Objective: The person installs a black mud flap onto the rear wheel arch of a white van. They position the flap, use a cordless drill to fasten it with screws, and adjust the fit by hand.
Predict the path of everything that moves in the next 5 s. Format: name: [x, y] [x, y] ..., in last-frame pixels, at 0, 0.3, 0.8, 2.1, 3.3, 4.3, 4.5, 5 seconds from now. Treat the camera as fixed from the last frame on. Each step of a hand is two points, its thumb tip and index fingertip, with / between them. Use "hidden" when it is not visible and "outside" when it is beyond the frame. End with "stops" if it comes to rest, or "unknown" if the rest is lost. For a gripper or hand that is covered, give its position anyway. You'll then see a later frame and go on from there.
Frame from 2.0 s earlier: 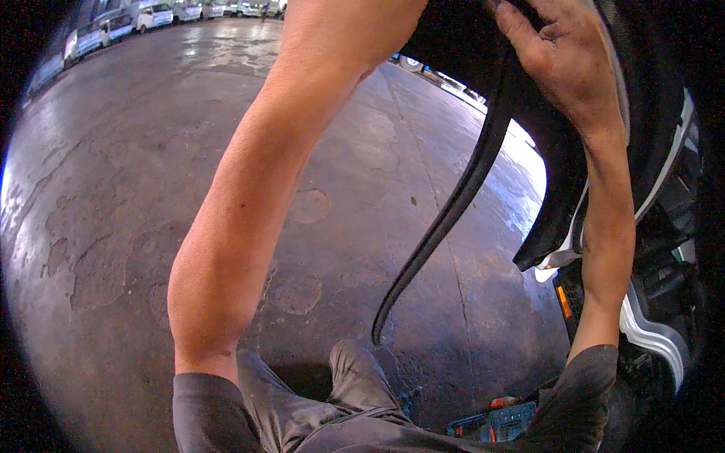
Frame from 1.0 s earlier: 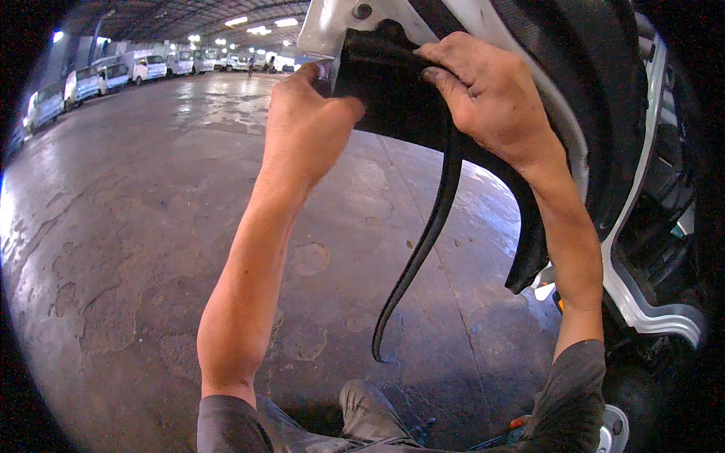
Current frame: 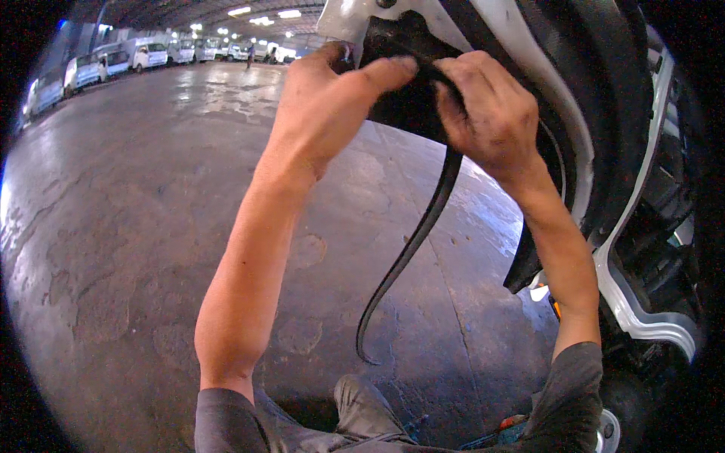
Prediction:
long black rubber seal strip: [434, 212] [439, 210] [437, 210] [431, 198] [434, 221] [462, 199] [462, 182] [487, 279]
left hand: [396, 65]/[379, 67] [420, 54]/[398, 63] [399, 45]/[395, 61] [408, 35]/[407, 51] [322, 35]/[279, 43] [412, 73]/[420, 87] [410, 71]/[424, 80] [426, 93]/[416, 90]
right hand: [439, 83]/[440, 63] [441, 80]/[446, 62] [435, 86]/[436, 64] [443, 74]/[441, 57] [464, 179]/[481, 179] [460, 201]/[483, 173] [450, 193]/[476, 167] [469, 160]/[493, 142]

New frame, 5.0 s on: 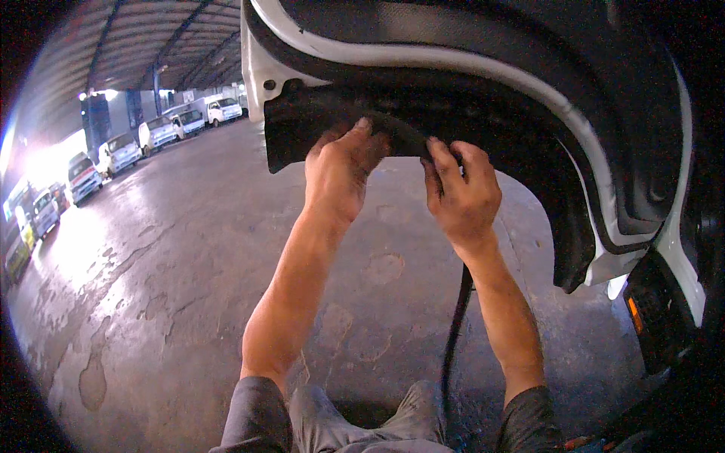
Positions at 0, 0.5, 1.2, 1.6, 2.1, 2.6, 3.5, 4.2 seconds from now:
long black rubber seal strip: [467, 274] [479, 236] [482, 225] [491, 219] [466, 194] [479, 191] [419, 209] [433, 225]
left hand: [362, 123]/[366, 120] [377, 117]/[379, 114] [382, 123]/[386, 120] [371, 189]/[379, 183] [384, 138]/[387, 125] [394, 120]/[385, 106] [357, 166]/[362, 170] [399, 147]/[386, 116]
right hand: [430, 163]/[433, 140] [442, 144]/[435, 122] [410, 127]/[397, 95] [431, 90]/[422, 75] [426, 98]/[413, 89] [428, 93]/[417, 83] [412, 133]/[404, 106] [459, 223]/[457, 203]

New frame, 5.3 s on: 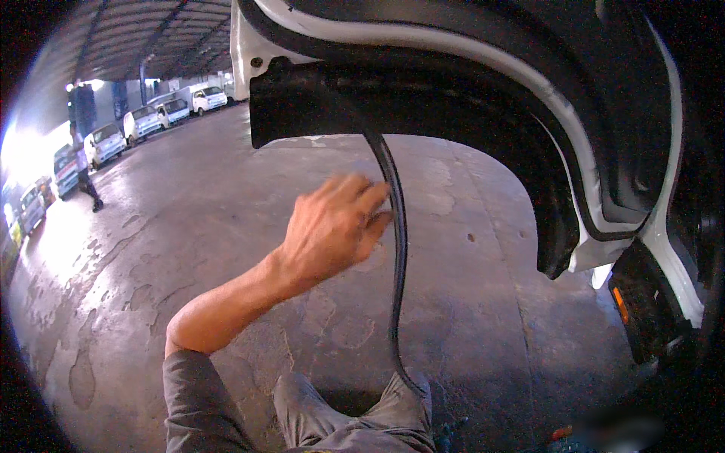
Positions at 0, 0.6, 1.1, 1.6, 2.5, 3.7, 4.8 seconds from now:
teal Makita cordless drill: [450, 434] [450, 436] [449, 432] [532, 349] [472, 136] [486, 141] [437, 123]
right hand: [447, 439]/[459, 435] outside [441, 438]/[450, 433] [523, 363]/[526, 339] [454, 149]/[457, 136] [506, 167]/[503, 147] [468, 150]/[465, 126]

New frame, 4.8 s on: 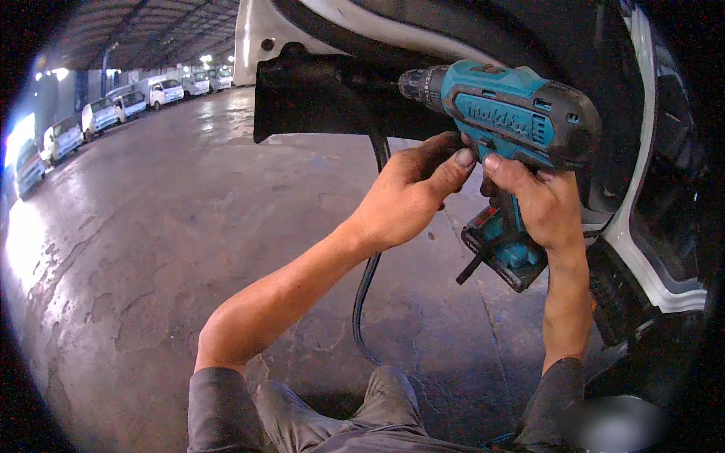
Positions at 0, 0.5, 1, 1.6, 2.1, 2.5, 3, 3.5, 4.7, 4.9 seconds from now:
long black rubber seal strip: [374, 258] [374, 258] [374, 258] [374, 258] [422, 212] [427, 207] [456, 233] [454, 224] [462, 219] [458, 206]
teal Makita cordless drill: [510, 147] [475, 146] [426, 131] [497, 352] [437, 429] [439, 421] stops
left hand: [468, 156]/[458, 145] [411, 200]/[411, 194] [276, 103]/[308, 93] [362, 168]/[356, 151] [325, 111]/[357, 92] [325, 109]/[355, 87] [334, 107]/[356, 84] [340, 106]/[358, 84] [352, 93]/[359, 78] [361, 109]/[366, 92]
right hand: [490, 163]/[483, 139] [483, 162]/[476, 145] [473, 150]/[466, 131] [487, 362]/[502, 337] [437, 435]/[439, 423] [444, 353]/[458, 345] [385, 137]/[402, 111] [394, 123]/[404, 105] [389, 105]/[391, 86] [390, 99]/[394, 87]

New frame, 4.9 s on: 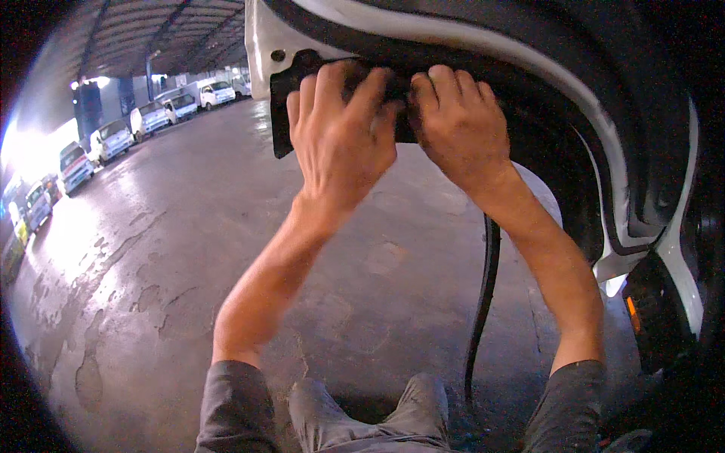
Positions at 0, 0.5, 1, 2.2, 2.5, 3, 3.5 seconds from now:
long black rubber seal strip: [492, 229] [463, 181] [453, 180] [447, 173] [446, 172] [449, 168] [468, 165]
left hand: [386, 115]/[389, 96] [395, 109]/[408, 108] [408, 105]/[399, 89] [410, 88]/[399, 78] [400, 88]/[399, 79] [410, 94]/[409, 81] [410, 133]/[409, 132]
right hand: [419, 102]/[422, 88] [454, 85]/[444, 70] [448, 82]/[441, 68] [444, 81]/[437, 71] [439, 78]/[427, 70] [440, 77]/[432, 69] [448, 155]/[494, 117]

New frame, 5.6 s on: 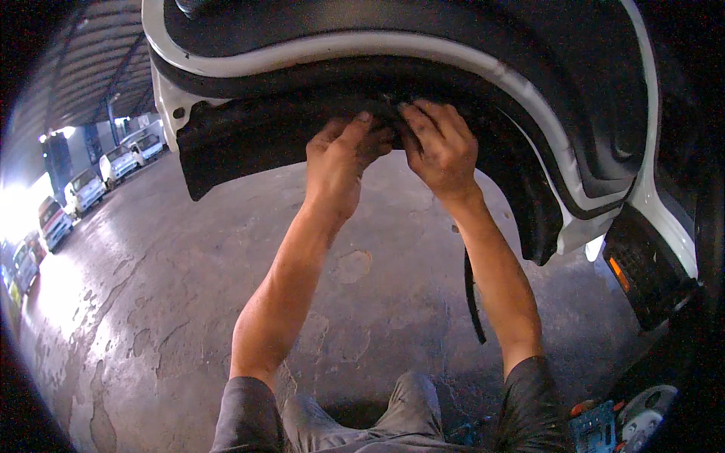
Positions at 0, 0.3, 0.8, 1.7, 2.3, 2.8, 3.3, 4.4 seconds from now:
long black rubber seal strip: [413, 130] [411, 123] [415, 105] [486, 171] [469, 167] [474, 166] [437, 209] [425, 95]
left hand: [364, 114]/[373, 113] [364, 107]/[373, 106] [370, 96]/[372, 97] [366, 117]/[381, 111] [367, 102]/[370, 90] [369, 110]/[368, 95] [367, 114]/[361, 97] [381, 114]/[375, 97]
right hand: [409, 127]/[404, 105] [408, 118]/[406, 96] [406, 113]/[402, 86] [423, 79]/[419, 71] [413, 76]/[415, 63] [401, 74]/[414, 72] [403, 123]/[400, 111] [403, 86]/[414, 78]

